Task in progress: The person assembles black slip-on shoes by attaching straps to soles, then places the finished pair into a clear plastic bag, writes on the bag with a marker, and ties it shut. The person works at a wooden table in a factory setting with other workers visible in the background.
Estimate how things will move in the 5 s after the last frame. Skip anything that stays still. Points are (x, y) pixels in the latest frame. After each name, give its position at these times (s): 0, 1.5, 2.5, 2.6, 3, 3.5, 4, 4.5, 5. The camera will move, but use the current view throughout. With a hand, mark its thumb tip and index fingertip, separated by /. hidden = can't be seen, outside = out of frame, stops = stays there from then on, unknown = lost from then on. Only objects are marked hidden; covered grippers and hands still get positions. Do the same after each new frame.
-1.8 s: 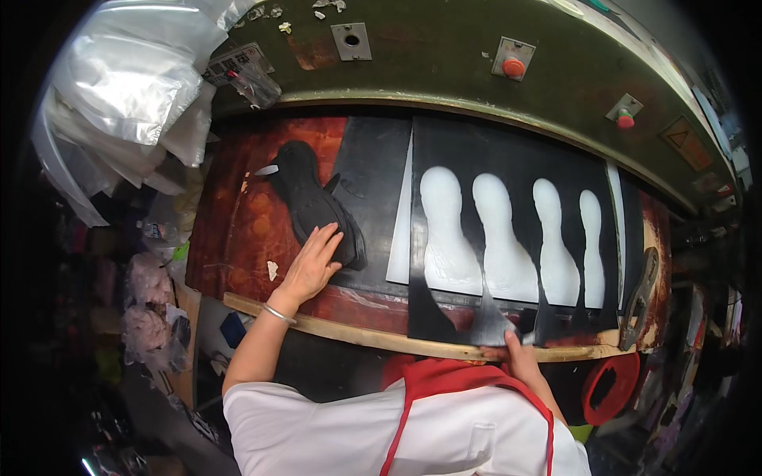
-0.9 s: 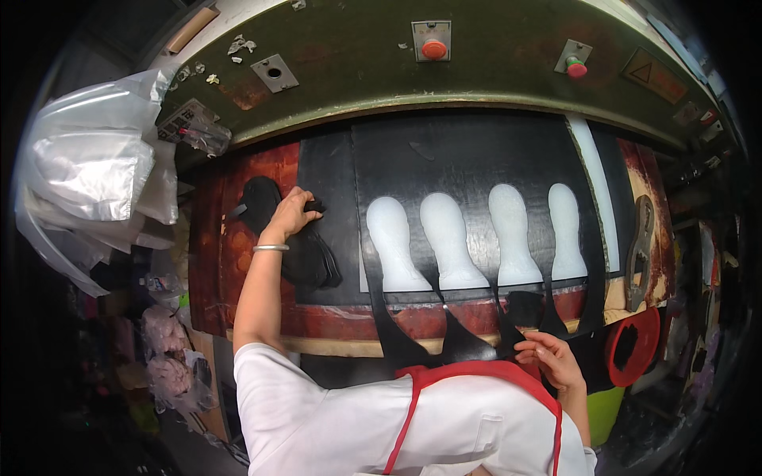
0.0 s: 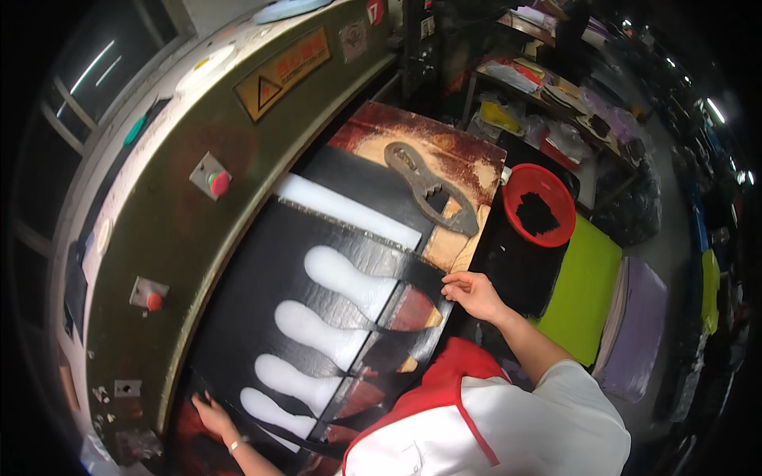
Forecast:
stack of black rubber soles: (214, 456) (247, 445) (239, 462) (235, 461) outside outside stops
black rubber sheet with cutouts: (298, 303) (268, 342) stops
left hand: (206, 394)/(195, 393) (259, 468)/(265, 470) (261, 468)/(240, 470) (263, 468)/(239, 466) outside outside outside outside outside
right hand: (445, 289)/(443, 284) (293, 395)/(273, 385) (265, 444)/(244, 429) (263, 452)/(229, 446) (244, 471)/(239, 471) (261, 471)/(251, 475) (263, 473)/(252, 475) (259, 474)/outside (257, 475)/outside

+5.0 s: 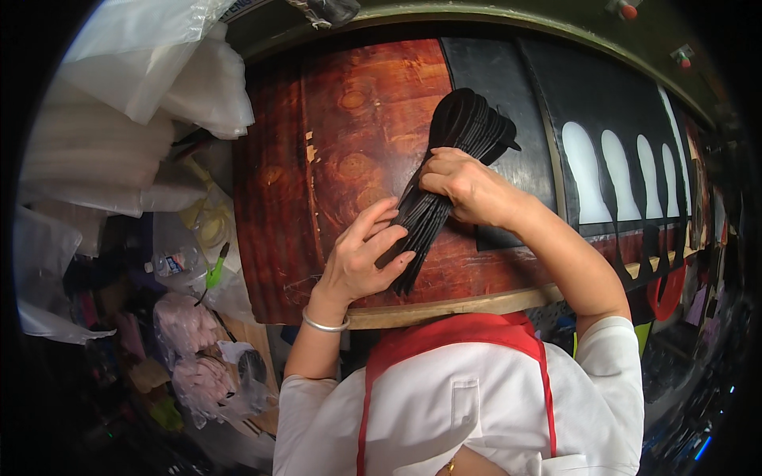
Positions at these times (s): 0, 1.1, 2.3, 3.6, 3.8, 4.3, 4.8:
stack of black rubber soles: (441, 188) (439, 189) (451, 206) (464, 185) (521, 193) (672, 146) (672, 146)
black rubber sheet with cutouts: (613, 131) (613, 131) (613, 131) (613, 131) (613, 131) (629, 133) (624, 148)
left hand: (403, 247)/(401, 232) (406, 251)/(409, 233) (403, 246)/(404, 223) (392, 203)/(381, 186) (376, 189)/(364, 162) (516, 105)/(511, 73) (488, 83)/(484, 60)
right hand: (442, 198)/(435, 192) (440, 199)/(435, 192) (436, 196)/(428, 187) (501, 202)/(495, 184) (606, 247)/(603, 237) (681, 216)/(695, 217) (671, 218)/(687, 204)

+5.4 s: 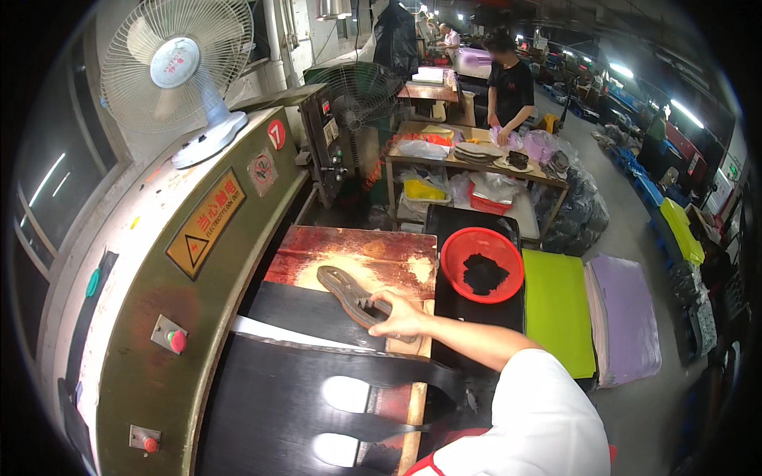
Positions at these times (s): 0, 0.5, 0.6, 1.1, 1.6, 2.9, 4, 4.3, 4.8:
black rubber sheet with cutouts: (304, 405) (291, 425) (287, 437) (277, 442) (268, 432) (239, 399) (299, 428) stops
sole-shaped cutting die: (361, 302) (285, 396) (277, 415) outside outside hidden (270, 416) (323, 366) (327, 377)
single black sole cutout: hidden hidden hidden hidden hidden hidden (252, 422) (301, 369) (315, 394)
left hand: outside outside outside outside outside outside outside (324, 436)/(290, 427) (327, 421)/(315, 407)
right hand: (373, 337)/(370, 305) (351, 440)/(329, 397) (348, 450)/(324, 409) outside (268, 468)/(240, 434) (260, 384)/(273, 378) (306, 429)/(290, 397) (354, 396)/(350, 355) (374, 386)/(355, 360)

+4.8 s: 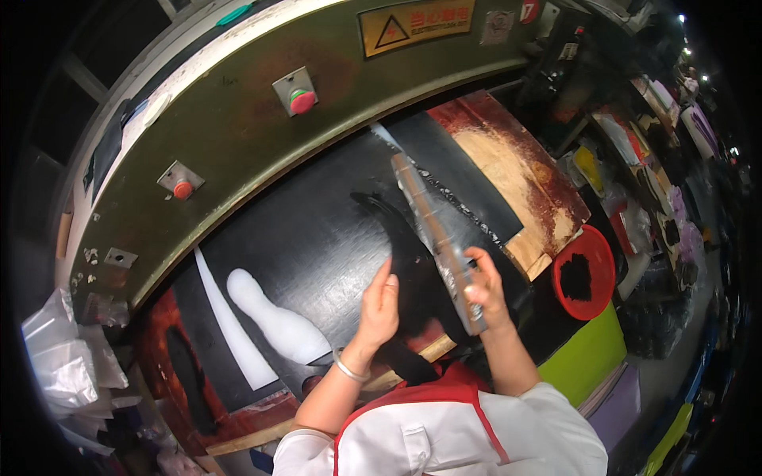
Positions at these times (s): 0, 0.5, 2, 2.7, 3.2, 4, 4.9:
sole-shaped cutting die: (438, 242) (525, 195) (521, 201) (521, 201) (521, 201) (521, 201) hidden
single black sole cutout: (399, 244) (272, 346) (236, 370) (236, 370) (236, 370) (236, 370) (232, 375)
black jagged-edged rubber piece: hidden (285, 366) hidden hidden hidden (237, 394) (236, 407)
small black oval rubber piece: hidden hidden (414, 224) (391, 296) (370, 356) (234, 449) hidden
left hand: (389, 279)/(387, 256) (257, 362)/(244, 342) (382, 367)/(367, 349) (364, 368)/(361, 350) (354, 381)/(357, 367) (235, 451)/(235, 448) (262, 426)/(236, 382)
right hand: (469, 287)/(467, 248) (523, 217)/(539, 196) (416, 234)/(419, 227) (463, 349)/(464, 347) (411, 354)/(404, 350) (246, 419)/(238, 406) (254, 377)/(251, 379)

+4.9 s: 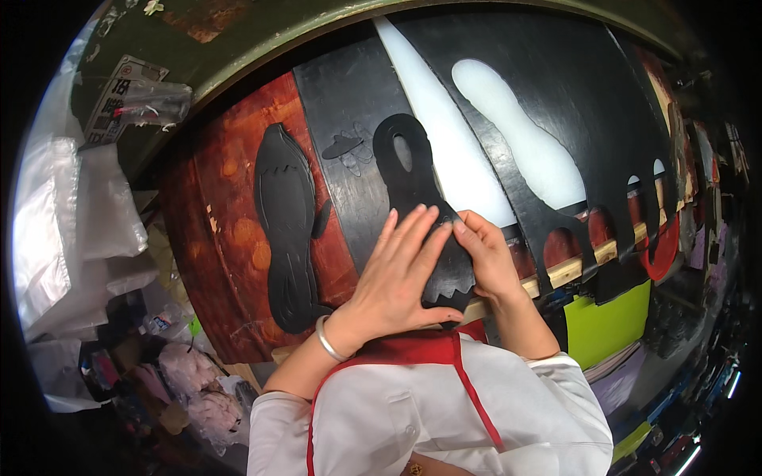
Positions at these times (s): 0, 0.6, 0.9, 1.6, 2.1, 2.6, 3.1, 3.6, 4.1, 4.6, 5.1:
stack of black rubber soles: (289, 226) (289, 226) (289, 226) (289, 226) (301, 220) (286, 233) (195, 247) (162, 287) (201, 255) (269, 254) (257, 283)
single black sole cutout: (423, 214) (438, 230) (447, 269) (413, 219) (412, 227) (473, 200) (445, 206) stops
black jagged-edged rubber piece: (448, 271) (422, 247) (406, 232) (229, 264) (222, 272) stops
narrow black rubber scrap: hidden hidden hidden (336, 290) (336, 290) (337, 302) (345, 266) (365, 243) hidden hidden hidden
left hand: (454, 308)/(448, 224) (415, 208)/(409, 168) (449, 250)/(445, 217) (243, 258)/(219, 239) (295, 187)/(267, 177) (282, 186)/(270, 174) (165, 236)/(166, 196) (138, 244)/(135, 206) (207, 257)/(184, 217) (287, 255)/(258, 225) (267, 259)/(254, 202)
right hand: (455, 222)/(444, 227) (456, 248)/(450, 244) (489, 273)/(466, 261) (440, 224)/(433, 242) (421, 257)/(430, 231) (510, 206)/(512, 184) (328, 273)/(342, 257) (365, 268)/(380, 267) (267, 257)/(287, 158) (298, 258)/(310, 203) (298, 185)/(318, 208)

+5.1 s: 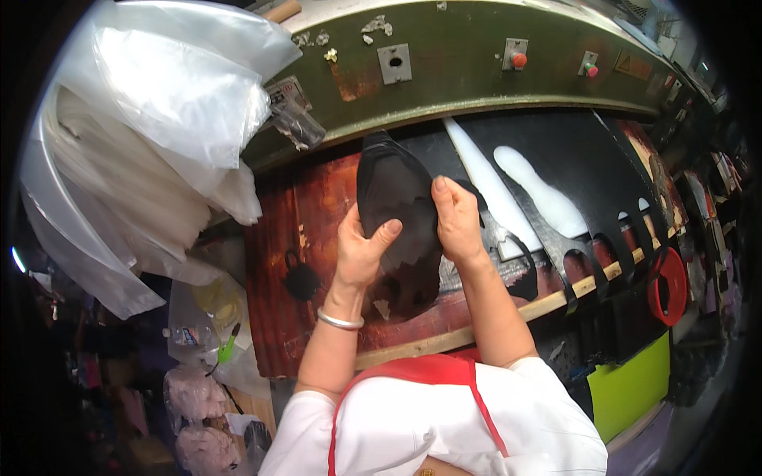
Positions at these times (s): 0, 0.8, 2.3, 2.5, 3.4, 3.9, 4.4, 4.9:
stack of black rubber soles: (399, 226) (407, 224) (401, 182) (410, 186) (457, 209) (428, 240) (432, 257) (435, 262)
left hand: (400, 223)/(392, 193) (396, 218)/(395, 196) (365, 200)/(365, 183) (378, 198)/(375, 181) (432, 247)/(417, 211) (411, 236)/(416, 237) (419, 266)/(421, 250) (424, 285)/(429, 276)
right hand: (433, 179)/(431, 205) (420, 249)/(434, 229) (661, 253)/(659, 252) (548, 239)/(547, 232) (457, 205)/(463, 198) (424, 251)/(422, 249) (439, 256)/(433, 262) (444, 271)/(433, 275)

